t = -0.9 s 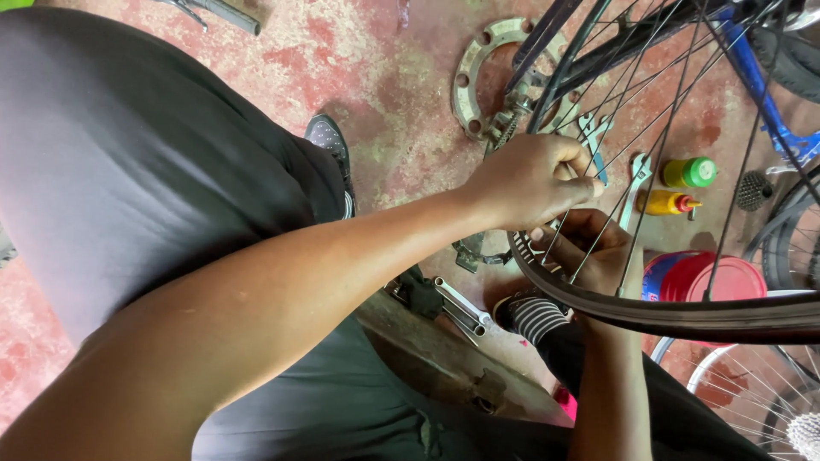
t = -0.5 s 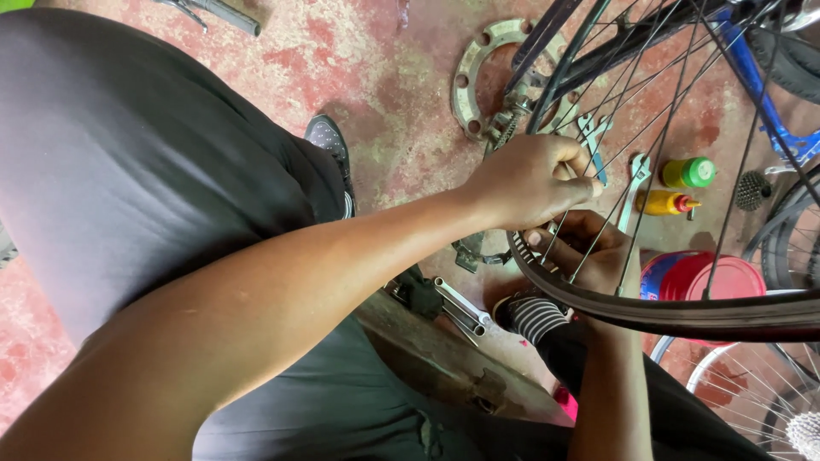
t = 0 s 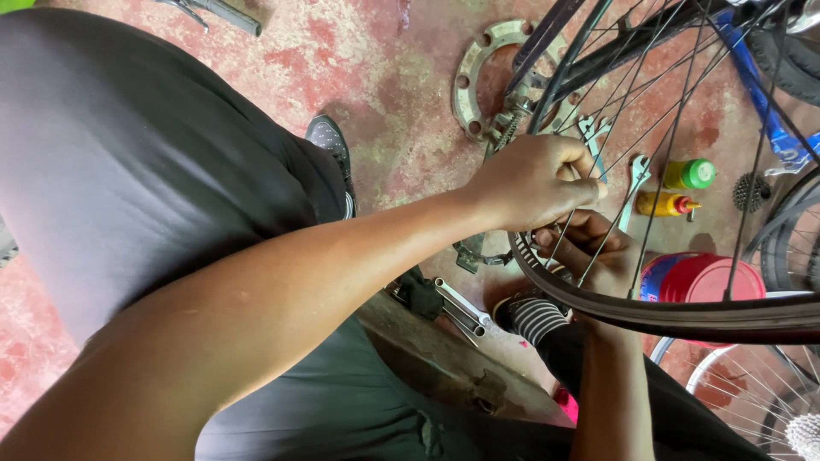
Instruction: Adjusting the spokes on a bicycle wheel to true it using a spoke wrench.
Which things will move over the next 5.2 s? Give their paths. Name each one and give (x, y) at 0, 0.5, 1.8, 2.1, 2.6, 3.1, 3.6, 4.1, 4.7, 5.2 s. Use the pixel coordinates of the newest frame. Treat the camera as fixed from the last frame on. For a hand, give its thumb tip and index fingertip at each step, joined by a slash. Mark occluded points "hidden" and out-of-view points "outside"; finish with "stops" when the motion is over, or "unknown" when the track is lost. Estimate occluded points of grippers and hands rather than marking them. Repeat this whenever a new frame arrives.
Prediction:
small round silver spoke wrench: (542, 243) (566, 222) (545, 241) (545, 246) (542, 246) (551, 243) (551, 239) (546, 240) stops
left hand: (603, 194)/(594, 193) (588, 164)/(579, 154) (594, 183)/(591, 186) (594, 183)/(591, 185) (580, 184)/(579, 192) (586, 187)/(577, 197) (589, 188)/(581, 193) (592, 186)/(582, 193) (597, 186)/(590, 200) (588, 187)/(587, 200)
right hand: (536, 235)/(551, 219) (585, 214)/(580, 204) (546, 242)/(542, 222) (552, 243)/(553, 227) (546, 230)/(558, 224) (553, 243)/(561, 231) (548, 236)/(563, 224) (558, 254)/(554, 228) (551, 243)/(545, 222) (540, 233)/(548, 221)

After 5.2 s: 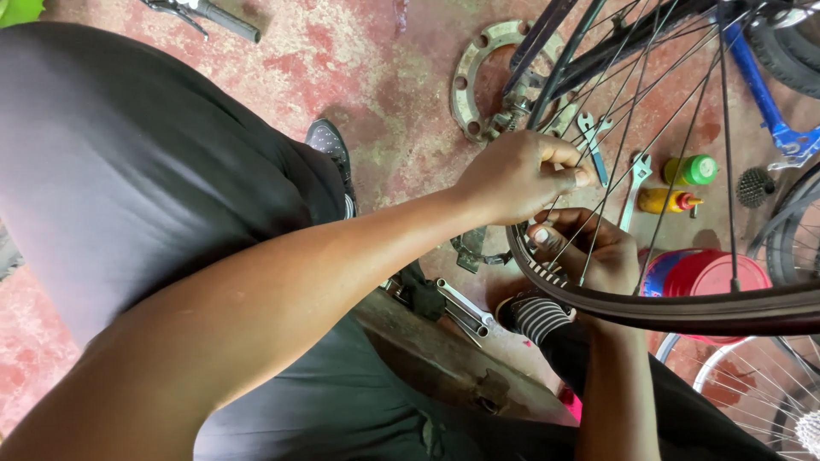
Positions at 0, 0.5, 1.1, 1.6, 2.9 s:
small round silver spoke wrench: (538, 238) (586, 224) (548, 232) (546, 237) (574, 218)
left hand: (582, 184)/(581, 197) (603, 138)/(550, 193) (576, 187)/(577, 178) (570, 183)/(572, 175) (596, 135)/(564, 163)
right hand: (537, 230)/(545, 218) (599, 211)/(596, 203) (553, 232)/(554, 211) (553, 249)/(546, 226) (589, 215)/(581, 201)

